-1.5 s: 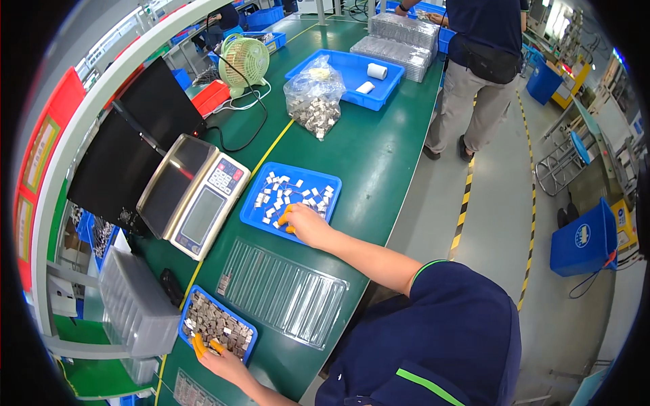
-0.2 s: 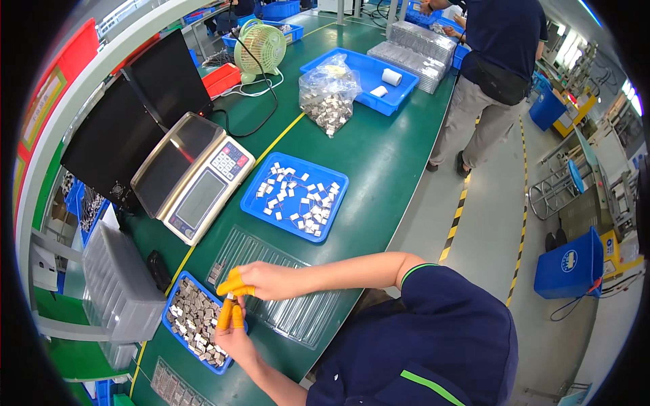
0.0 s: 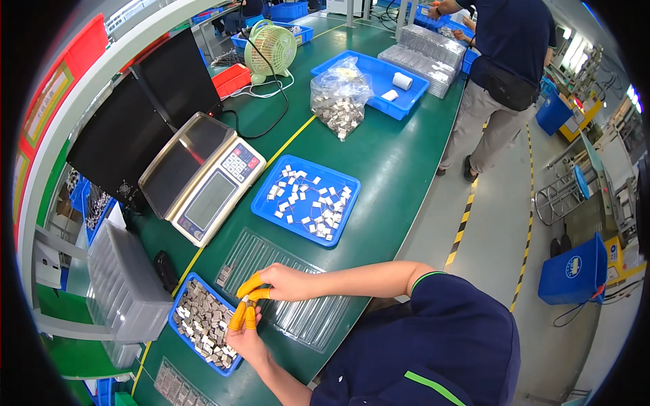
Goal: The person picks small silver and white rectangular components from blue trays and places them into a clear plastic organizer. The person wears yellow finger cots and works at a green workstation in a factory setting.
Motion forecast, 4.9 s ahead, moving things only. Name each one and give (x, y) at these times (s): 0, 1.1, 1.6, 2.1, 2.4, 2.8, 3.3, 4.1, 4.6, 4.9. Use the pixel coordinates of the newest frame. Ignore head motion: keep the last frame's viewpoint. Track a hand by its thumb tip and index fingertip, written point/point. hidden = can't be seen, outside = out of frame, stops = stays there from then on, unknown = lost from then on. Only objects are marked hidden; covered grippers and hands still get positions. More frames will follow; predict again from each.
small silver metal shell: (247, 302) (254, 302) (260, 303) (255, 304) (255, 305) (256, 305) (259, 318) (253, 308) (250, 316) (248, 321)
small white wired component: (246, 298) (253, 286) (254, 292) (259, 300) (257, 298) (258, 303) hidden hidden hidden hidden
left hand: (249, 310)/(243, 302) (262, 309)/(249, 300) (262, 311)/(256, 304) (260, 310)/(250, 303) (256, 311)/(249, 303) (259, 313)/(252, 306) (261, 321)/(255, 316) (255, 312)/(259, 310) (250, 325)/(255, 314) (247, 325)/(253, 319)
right hand: (256, 297)/(242, 294) (260, 286)/(251, 278) (259, 291)/(252, 283) (266, 299)/(257, 292) (265, 296)/(255, 288) (265, 305)/(255, 297) (271, 319)/(262, 314) (263, 311)/(254, 303) (266, 317)/(255, 315) (267, 317)/(259, 314)

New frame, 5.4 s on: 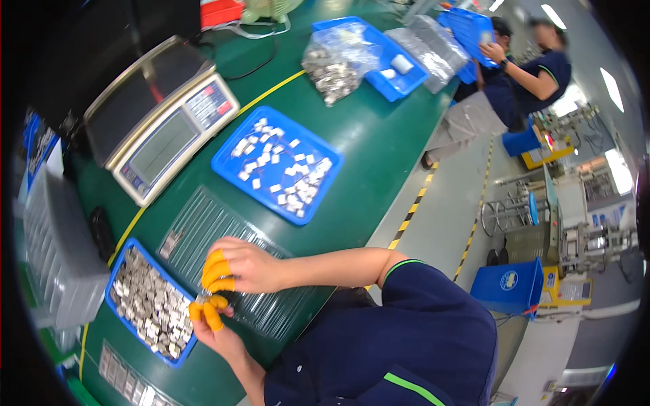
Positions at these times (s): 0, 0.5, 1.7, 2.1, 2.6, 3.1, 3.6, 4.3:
clear grooved plastic organizer tray: (232, 262) (232, 262) (243, 266) (249, 273) (252, 283) stops
small silver metal shell: (203, 297) (209, 298) (177, 232) (189, 251) stops
small silver metal shell: hidden hidden hidden hidden hidden hidden (154, 318) (199, 295)
small white wired component: hidden hidden hidden hidden hidden hidden (279, 172) (223, 218)
left hand: (204, 303)/(207, 298) (213, 303)/(218, 297) (256, 290)/(249, 280) (274, 298)/(269, 289) (271, 319)/(265, 310) (175, 297)/(164, 296) (159, 312)/(150, 309) (201, 302)/(192, 291)
right hand: (218, 288)/(212, 281) (228, 292)/(216, 289) (189, 220)/(182, 212) (239, 186)/(230, 174) (279, 182)/(273, 166) (288, 184)/(280, 172) (280, 184)/(276, 169) (233, 227)/(225, 216)

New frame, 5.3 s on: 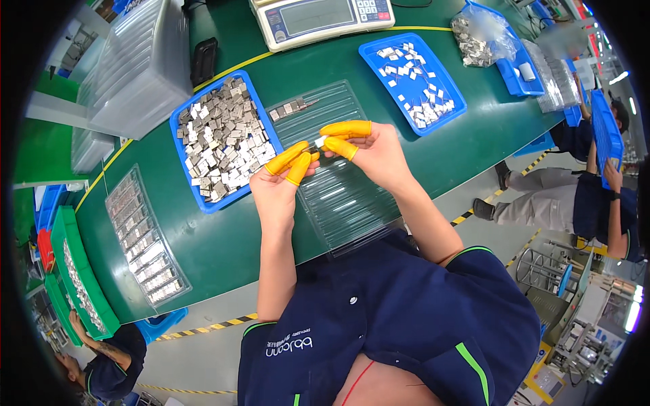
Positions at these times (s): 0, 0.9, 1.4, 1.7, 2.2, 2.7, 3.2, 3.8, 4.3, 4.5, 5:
small silver metal shell: (312, 148) (319, 154) (324, 157) (309, 98) stops
small white wired component: (321, 141) (326, 156) hidden hidden hidden hidden hidden hidden hidden hidden hidden
small silver metal shell: hidden hidden hidden hidden hidden hidden (233, 152) (303, 143) (308, 146) (316, 149) (327, 155)
small white wired component: hidden hidden hidden hidden hidden hidden (401, 100) (380, 113) (353, 132) (348, 135) (334, 155)
left hand: (305, 159)/(303, 145) (313, 165)/(309, 149) (319, 167)/(315, 150) (278, 152)/(263, 134) (256, 158)/(242, 144) (234, 155)/(220, 151) (241, 149)/(228, 150) (297, 149)/(297, 139) (307, 153)/(303, 143) (312, 157)/(308, 144) (320, 164)/(316, 151)
right hand: (330, 145)/(324, 133) (330, 159)/(324, 149) (330, 161)/(325, 151) (325, 97)/(322, 90) (326, 96)/(320, 89) (406, 97)/(406, 86) (403, 103)/(407, 95) (384, 118)/(379, 106) (358, 141)/(351, 125) (354, 142)/(347, 121) (344, 157)/(341, 142)

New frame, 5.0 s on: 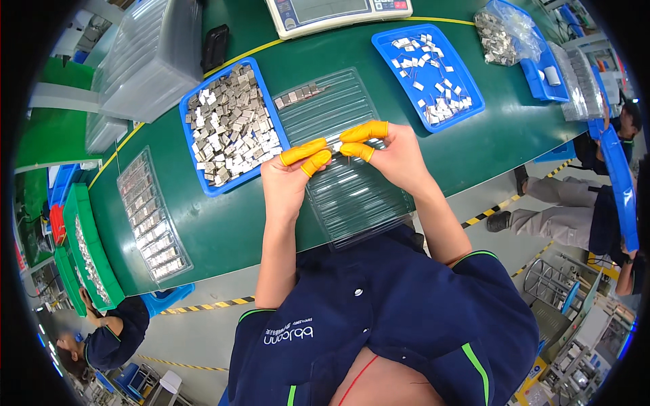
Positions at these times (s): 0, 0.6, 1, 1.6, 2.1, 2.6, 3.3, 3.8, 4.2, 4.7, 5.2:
small silver metal shell: (330, 146) (337, 162) (331, 149) (321, 85) stops
small white wired component: (338, 146) (341, 162) hidden hidden hidden hidden hidden hidden hidden hidden hidden
small silver metal shell: hidden hidden hidden hidden hidden hidden (272, 117) (313, 138) (323, 138) (323, 135) (338, 133)
small white wired component: hidden hidden hidden hidden hidden (412, 77) (417, 69) (358, 120) (329, 133) (331, 134) (343, 131)
left hand: (323, 155)/(321, 141) (328, 167)/(331, 156) (324, 157)/(326, 146) (311, 139)/(316, 128) (309, 143)/(313, 130) (246, 127)/(231, 123) (264, 131)/(267, 116) (311, 141)/(313, 131) (318, 147)/(315, 134) (314, 143)/(312, 131) (328, 143)/(326, 129)
right hand: (347, 149)/(346, 134) (341, 162)/(332, 153) (337, 153)/(333, 147) (336, 87)/(337, 78) (348, 68)/(349, 58) (417, 83)/(418, 73) (420, 79)/(418, 65) (367, 118)/(364, 106) (342, 134)/(335, 122) (342, 137)/(338, 124) (351, 130)/(350, 121)

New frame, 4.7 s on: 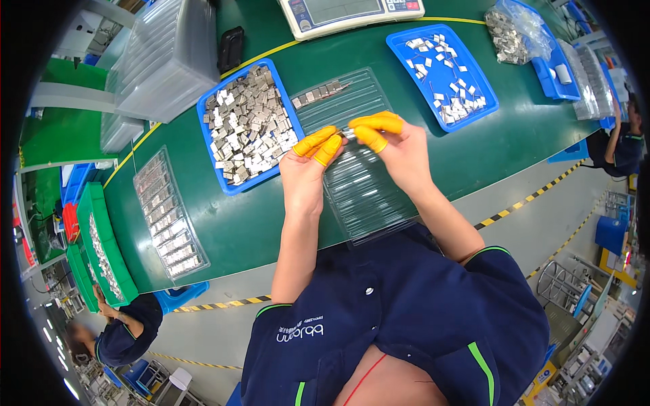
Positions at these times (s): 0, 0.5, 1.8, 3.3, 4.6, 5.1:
small silver metal shell: (341, 134) (357, 132) (347, 128) (356, 145) (346, 83) (350, 83)
left hand: (333, 141)/(330, 129) (346, 142)/(345, 128) (341, 136)/(335, 126) (356, 156)/(363, 159) (354, 163)/(352, 156) (359, 167)/(357, 151)
right hand: (360, 136)/(356, 123) (369, 129)/(368, 120) (361, 138)/(353, 125) (371, 159)/(366, 146) (368, 86)/(361, 75) (380, 67)/(377, 40)

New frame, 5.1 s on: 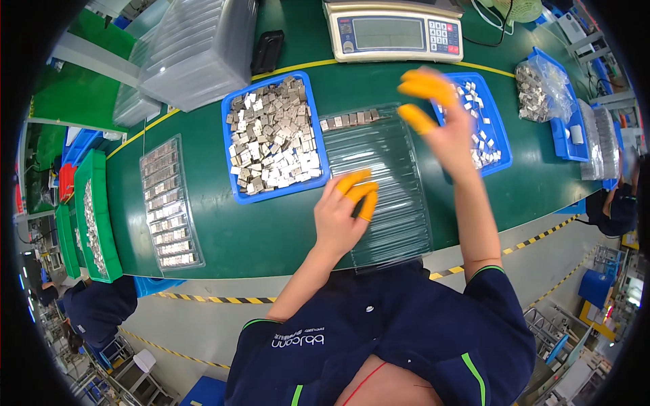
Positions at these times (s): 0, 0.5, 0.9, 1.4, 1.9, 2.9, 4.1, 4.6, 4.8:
small silver metal shell: hidden hidden hidden hidden hidden (316, 150) (369, 151) (373, 161) (372, 163)
small white wired component: hidden hidden hidden hidden (460, 107) (449, 92) (376, 151) (377, 162) hidden
left hand: (374, 201)/(375, 185) (393, 255)/(404, 216) (386, 260)/(402, 227) (281, 158)/(270, 144) (289, 164)/(279, 149) (312, 154)/(310, 144) (362, 157)/(360, 145) (365, 167)/(364, 154) (366, 167)/(365, 154)

